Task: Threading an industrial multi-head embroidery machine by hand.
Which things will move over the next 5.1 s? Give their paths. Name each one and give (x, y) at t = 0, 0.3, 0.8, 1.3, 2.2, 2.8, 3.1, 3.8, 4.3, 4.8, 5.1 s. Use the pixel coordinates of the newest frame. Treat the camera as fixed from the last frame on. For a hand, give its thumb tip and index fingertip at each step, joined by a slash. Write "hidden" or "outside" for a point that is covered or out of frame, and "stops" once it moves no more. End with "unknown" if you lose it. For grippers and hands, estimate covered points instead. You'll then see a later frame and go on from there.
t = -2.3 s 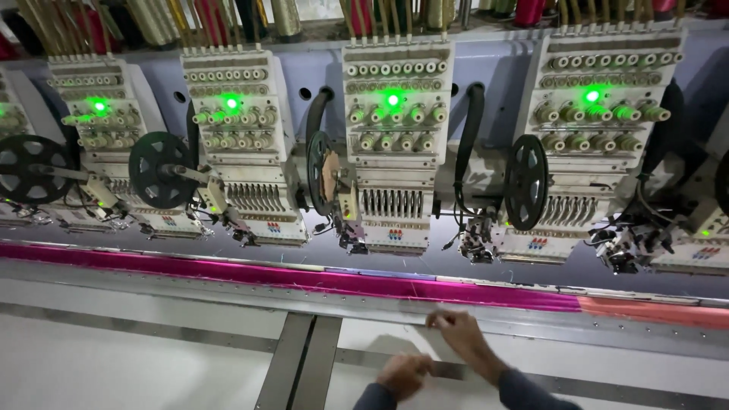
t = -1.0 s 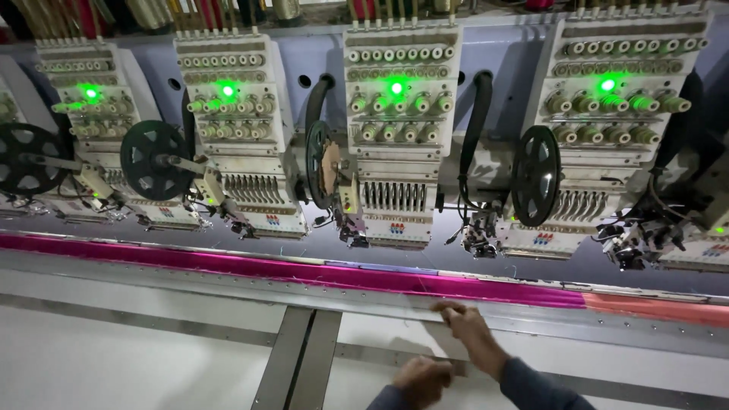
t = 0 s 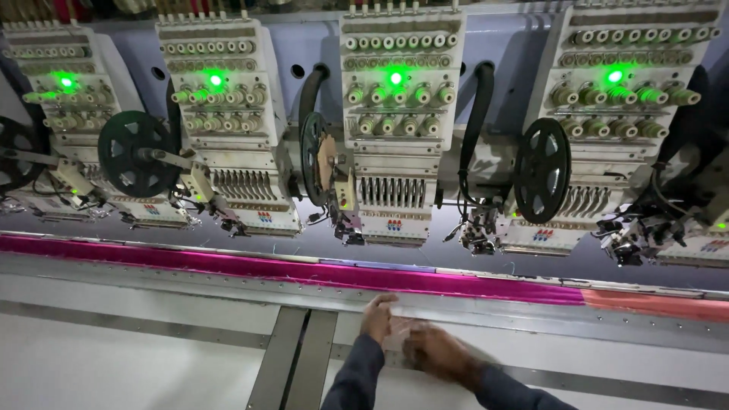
bunch of thin pink thread: (400, 326) (419, 344) (414, 329) (406, 305) (511, 329) (515, 325) (510, 329) (508, 327) (523, 331) (527, 351) (529, 347)
left hand: (388, 309)/(398, 299) (420, 348)/(427, 351) (412, 337)/(421, 335) (394, 286)/(405, 279) (514, 310)/(528, 321) (516, 307)/(532, 321) (509, 312)/(526, 325) (508, 308)/(522, 322) (519, 301)/(523, 300) (510, 352)/(518, 358) (508, 338)/(527, 338)
right hand: (408, 347)/(407, 351) (403, 269)/(404, 280) (398, 236)/(402, 236) (410, 311)/(398, 296) (523, 259)/(524, 263) (528, 247)/(524, 252) (526, 250)/(523, 250) (527, 265)/(541, 265) (535, 365)/(537, 357) (561, 344)/(543, 341) (558, 374)/(548, 369)

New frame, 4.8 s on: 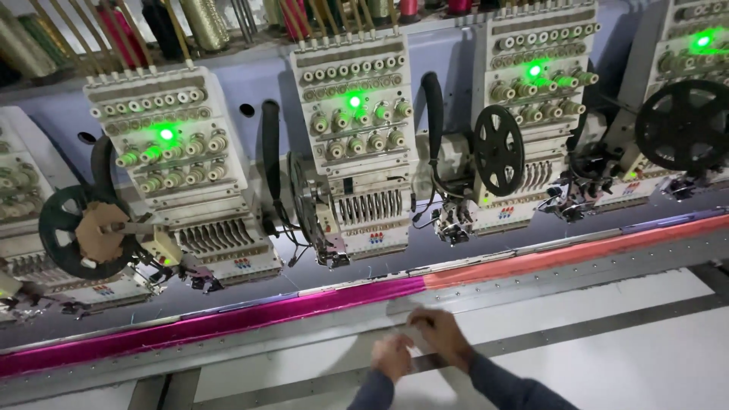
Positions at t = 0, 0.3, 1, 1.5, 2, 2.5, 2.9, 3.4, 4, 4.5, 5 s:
bunch of thin pink thread: (407, 337) (403, 334) (399, 344) (422, 348) (410, 345) (406, 345) (386, 341) (388, 314) (386, 315) (408, 323) (437, 378)
left hand: (403, 341)/(411, 344) (390, 330)/(404, 325) (387, 322)/(396, 313) (412, 370)/(430, 381) (396, 349)/(411, 353) (398, 323)/(402, 314) (383, 319)/(389, 317) (390, 313)/(399, 303) (390, 315)/(398, 306) (406, 325)/(421, 320) (431, 381)/(445, 389)
right hand: (420, 324)/(406, 325) (424, 351)/(414, 351) (425, 362)/(411, 367) (433, 322)/(417, 323) (430, 340)/(415, 336) (426, 343)/(411, 348) (409, 275)/(404, 272) (393, 194)/(392, 189) (390, 192)/(391, 195) (394, 212)/(392, 212) (411, 278)/(400, 283)

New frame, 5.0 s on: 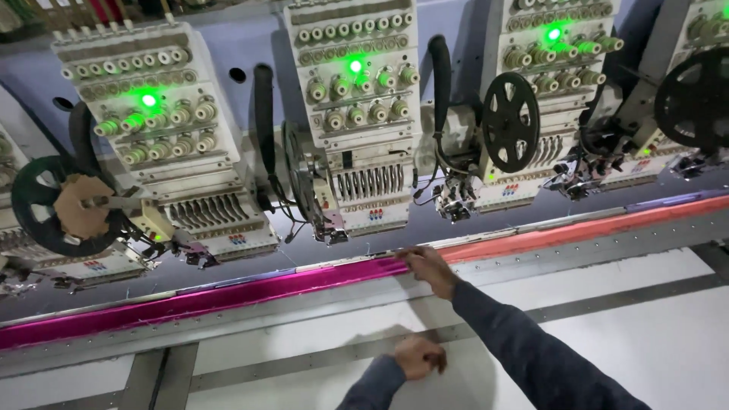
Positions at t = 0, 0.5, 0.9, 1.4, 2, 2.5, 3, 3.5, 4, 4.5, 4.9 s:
bunch of thin pink thread: (431, 356) (393, 309) (407, 315) (413, 324) (403, 314) (392, 302) (405, 299) (503, 295) (494, 291) (495, 284) (494, 284)
left hand: (424, 359)/(437, 367) (386, 303)/(396, 299) (400, 318)/(412, 314) (406, 327)/(420, 332) (399, 313)/(412, 312) (391, 301)/(399, 305) (400, 277)/(410, 277) (489, 301)/(503, 304) (494, 277)/(500, 279) stops
right hand: (407, 261)/(395, 265) (409, 309)/(401, 319) (413, 297)/(405, 305) (411, 286)/(405, 296) (390, 260)/(393, 273) (389, 232)/(382, 227) (414, 300)/(420, 311) (516, 278)/(511, 280) (495, 225)/(499, 222) (487, 217)/(491, 220) (488, 220)/(485, 217)

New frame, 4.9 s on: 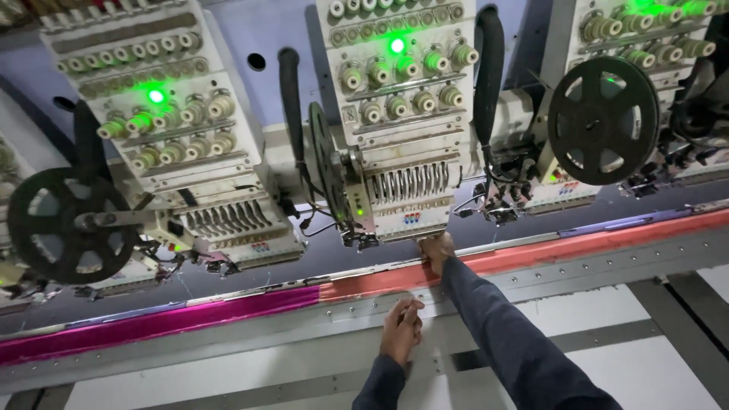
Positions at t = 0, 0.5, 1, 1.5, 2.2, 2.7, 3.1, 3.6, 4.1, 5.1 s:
bunch of thin pink thread: (411, 319) (417, 315) (445, 343) (430, 348) (432, 341) (438, 354) (465, 395) (451, 347) (422, 324) (490, 343)
left hand: (415, 306)/(423, 310) (407, 310)/(418, 306) (443, 359)/(452, 366) (418, 315)/(429, 309) (420, 327)/(431, 325) (424, 320)/(433, 315) (467, 405)/outside (443, 358)/(453, 363) (409, 295)/(414, 287) (491, 317)/(501, 328)
right hand: (424, 240)/(420, 237) (432, 290)/(449, 295) (441, 312)/(432, 316) (451, 381)/(448, 386) (464, 368)/(447, 369) (467, 390)/(459, 396) (463, 326)/(451, 329) (452, 329)/(437, 322) (461, 380)/(446, 384) (566, 278)/(556, 275)

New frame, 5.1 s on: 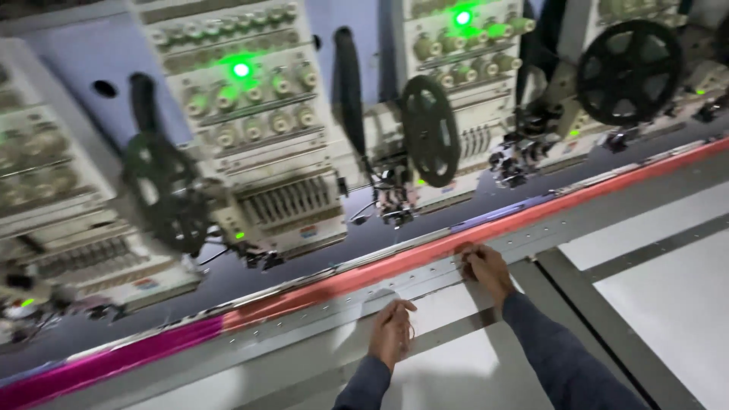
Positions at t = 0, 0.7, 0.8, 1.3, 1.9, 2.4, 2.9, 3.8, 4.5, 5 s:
bunch of thin pink thread: (407, 330) (446, 284) (443, 286) (443, 288) (476, 320) (456, 309) (470, 323) (484, 327) (485, 328) (449, 305)
left hand: (405, 305)/(415, 314) (440, 269)/(452, 268) (440, 269)/(451, 268) (438, 273)/(449, 273) (467, 339)/(481, 345) (448, 295)/(460, 296) (453, 293)/(460, 299) (477, 348)/(481, 352) (474, 350)/(490, 354) (439, 283)/(453, 277)
right hand: (469, 259)/(460, 258) (446, 207)/(444, 206) (448, 208)/(445, 207) (459, 226)/(469, 230) (480, 263)/(467, 262) (477, 331)/(471, 330) (491, 355)/(491, 368) (494, 309)/(486, 313) (483, 293)/(467, 287) (497, 353)/(472, 352)

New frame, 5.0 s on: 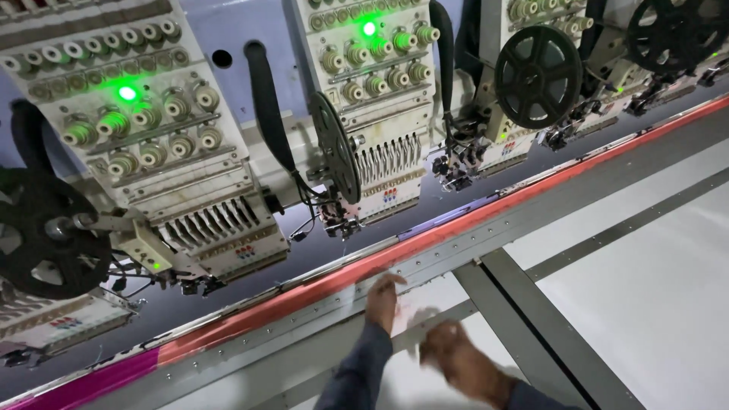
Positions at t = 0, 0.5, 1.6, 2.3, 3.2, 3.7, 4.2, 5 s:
bunch of thin pink thread: (401, 313) (418, 308) (417, 295) (384, 337) outside outside hidden hidden
left hand: (393, 292)/(405, 284) (408, 287)/(412, 282) (413, 287)/(423, 289) (369, 314)/(376, 322) outside outside unknown
right hand: (446, 358)/(422, 359) (433, 323)/(425, 332) (415, 210)/(405, 207) (396, 341)/(398, 358) outside outside unknown

